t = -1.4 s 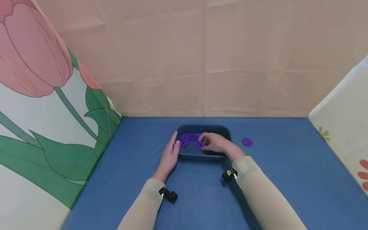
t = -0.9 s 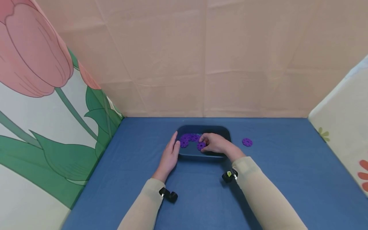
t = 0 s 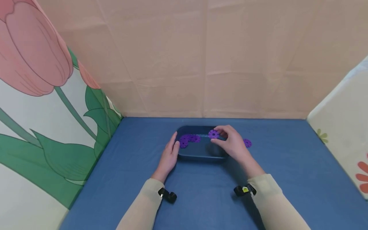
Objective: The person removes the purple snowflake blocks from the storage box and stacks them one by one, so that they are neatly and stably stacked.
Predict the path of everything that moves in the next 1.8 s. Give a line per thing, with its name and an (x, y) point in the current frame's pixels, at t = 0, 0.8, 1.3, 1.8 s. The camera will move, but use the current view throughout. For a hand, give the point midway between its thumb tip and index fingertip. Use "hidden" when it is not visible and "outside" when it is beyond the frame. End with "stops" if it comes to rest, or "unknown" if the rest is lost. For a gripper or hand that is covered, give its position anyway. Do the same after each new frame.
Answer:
purple snowflake block: (214, 134) (241, 131) (247, 135) (247, 140)
right hand: (220, 135) (247, 131) (254, 136) (254, 141)

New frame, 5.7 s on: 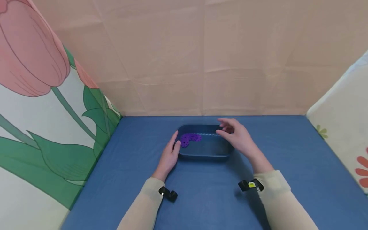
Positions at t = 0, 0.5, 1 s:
right hand: (224, 126) (201, 133) (193, 136)

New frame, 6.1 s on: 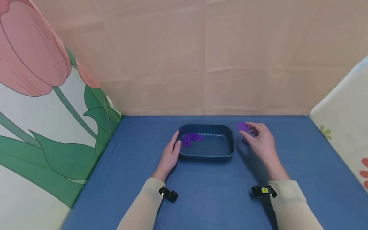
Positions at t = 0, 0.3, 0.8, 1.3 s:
purple snowflake block: (243, 127) (248, 128) (251, 134) (249, 137)
right hand: (250, 128) (256, 129) (259, 135) (257, 138)

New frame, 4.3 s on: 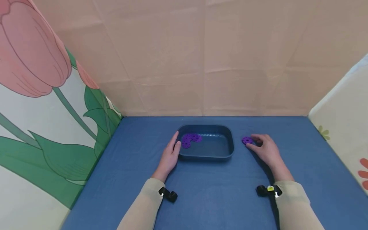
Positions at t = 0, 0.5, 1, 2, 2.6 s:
right hand: (257, 140) (248, 128) (214, 132) (193, 141) unknown

